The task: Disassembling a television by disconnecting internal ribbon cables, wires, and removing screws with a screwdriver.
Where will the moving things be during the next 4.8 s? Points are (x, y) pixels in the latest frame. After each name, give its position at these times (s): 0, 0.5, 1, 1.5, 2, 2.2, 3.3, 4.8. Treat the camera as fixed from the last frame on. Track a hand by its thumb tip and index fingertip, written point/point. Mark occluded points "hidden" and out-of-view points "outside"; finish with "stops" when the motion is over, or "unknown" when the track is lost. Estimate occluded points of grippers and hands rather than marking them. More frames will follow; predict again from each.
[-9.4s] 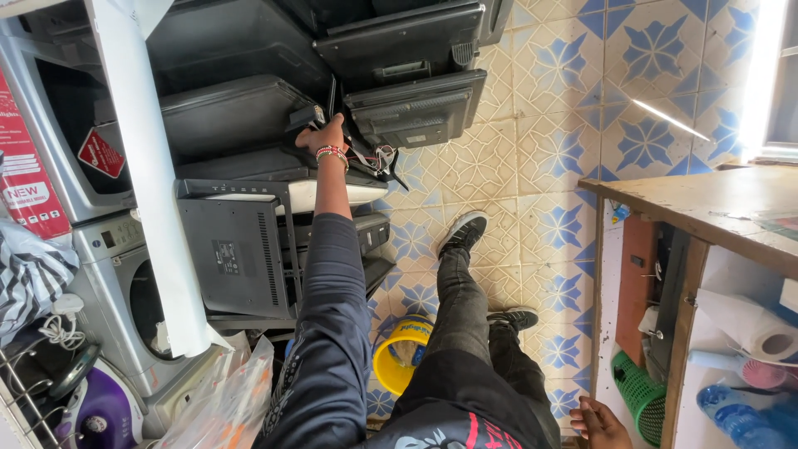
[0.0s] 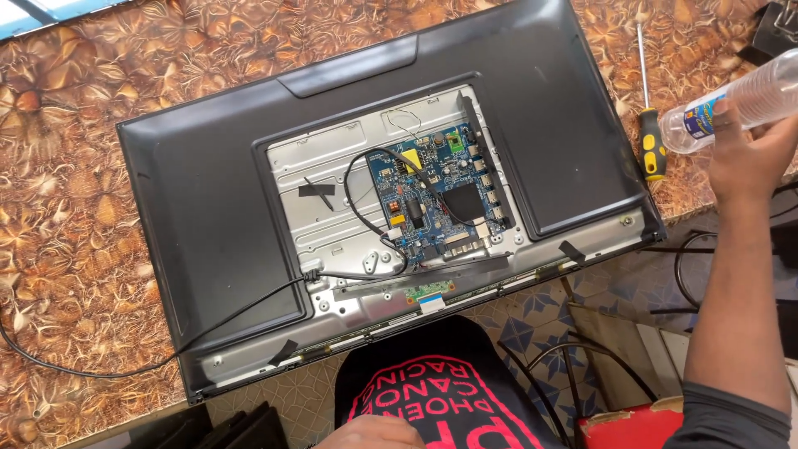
clear plastic bottle with blue label: (733, 106) (718, 115) stops
right hand: (717, 93)/(761, 93) (745, 101)/(784, 113) (743, 109)/(741, 100) (537, 148)/(537, 136) (454, 139)/(458, 128) (456, 137)/(462, 129) (369, 394)/(366, 395) (446, 314)/(445, 314)

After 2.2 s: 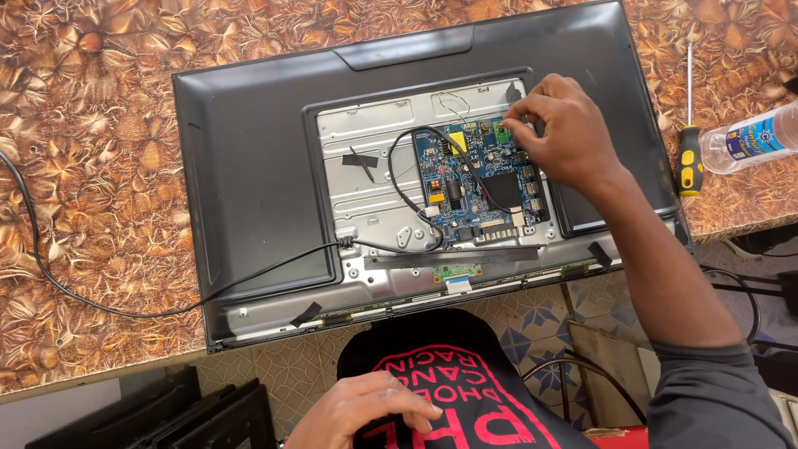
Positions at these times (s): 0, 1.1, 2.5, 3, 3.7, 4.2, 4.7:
left hand: outside/(440, 414) outside unknown
right hand: (507, 124)/(513, 117) (395, 358)/(391, 360) (453, 310)/(453, 310) (491, 335)/(484, 321) (543, 253)/(553, 239) (543, 239)/(550, 231) (542, 236)/(548, 227)

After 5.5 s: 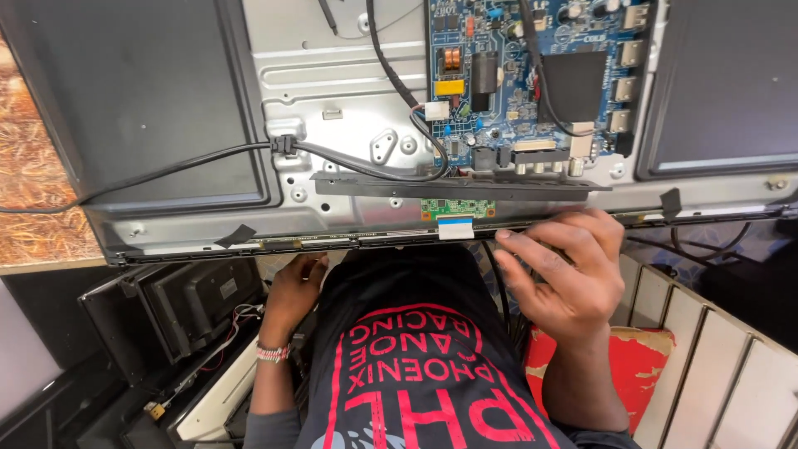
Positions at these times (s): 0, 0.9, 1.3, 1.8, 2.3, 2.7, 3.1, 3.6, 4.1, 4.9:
left hand: (325, 264)/(326, 259) (304, 295)/(309, 286) (304, 287)/(308, 286) (295, 289)/(302, 275) (281, 265)/(288, 263) (284, 247)/(294, 241) (403, 286)/(407, 277) (418, 261)/(419, 257) (417, 261)/(418, 259) (414, 262)/(415, 265)
right hand: (498, 247)/(503, 237) (481, 224)/(483, 223) (495, 225)/(493, 221) (519, 230)/(540, 242) (508, 276)/(519, 267) (484, 263)/(490, 265) (453, 260)/(453, 259) (456, 258)/(456, 256) (452, 259)/(455, 255) (457, 248)/(460, 252)

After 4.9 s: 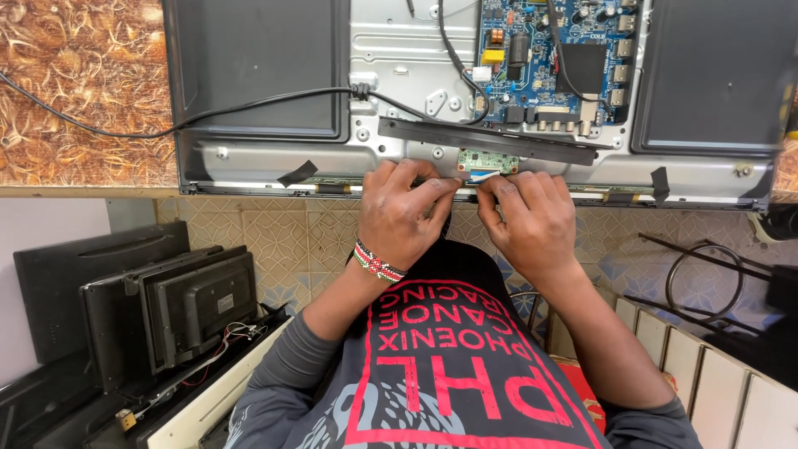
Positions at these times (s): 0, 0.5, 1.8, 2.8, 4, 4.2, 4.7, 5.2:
left hand: (454, 185)/(455, 186) (454, 182)/(455, 184) (264, 194)/(253, 186) (314, 172)/(296, 165) (311, 177)/(295, 170) (311, 173)/(296, 169) (299, 175)/(294, 168) (309, 178)/(300, 177)
right hand: (488, 184)/(491, 184) (492, 185)/(491, 186) (456, 207)/(457, 196) (318, 174)/(320, 162) (319, 178)/(313, 165) stops

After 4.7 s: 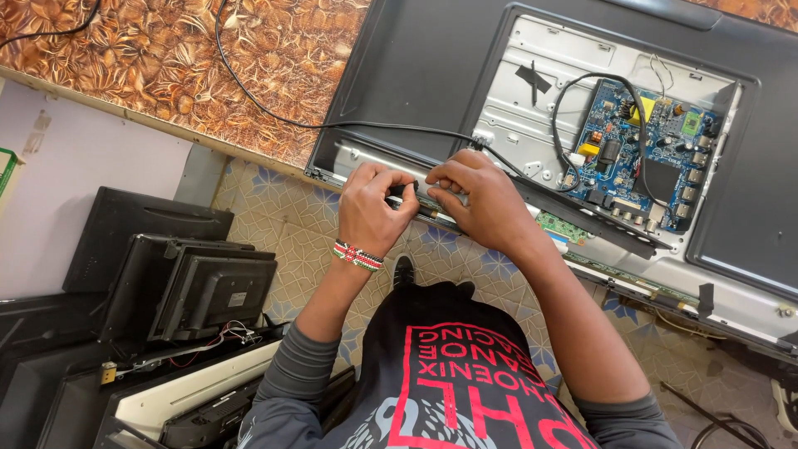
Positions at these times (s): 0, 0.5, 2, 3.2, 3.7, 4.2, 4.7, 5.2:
strip of black tape: (401, 190) (406, 190) (400, 190) (387, 187) (375, 188) (355, 185) (360, 175) (371, 176)
left hand: (410, 188)/(409, 181) (416, 193)/(410, 190) (412, 189)/(400, 187) (381, 185)/(377, 188) (369, 189)/(366, 193) (335, 183)/(334, 189) (358, 182)/(353, 183) (378, 196)/(371, 171)
right hand: (433, 192)/(429, 179) (433, 191)/(429, 179) (432, 192)/(426, 181) (416, 196)/(426, 190) stops

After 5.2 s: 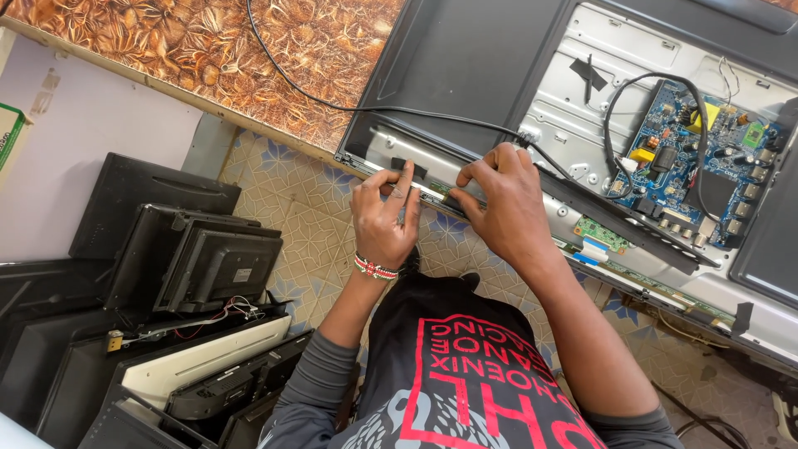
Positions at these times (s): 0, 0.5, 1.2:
left hand: (415, 189)/(411, 162) (398, 175)/(397, 158) (401, 142)/(398, 136)
right hand: (453, 190)/(465, 185) (457, 194)/(465, 187) (581, 309)/(581, 307)

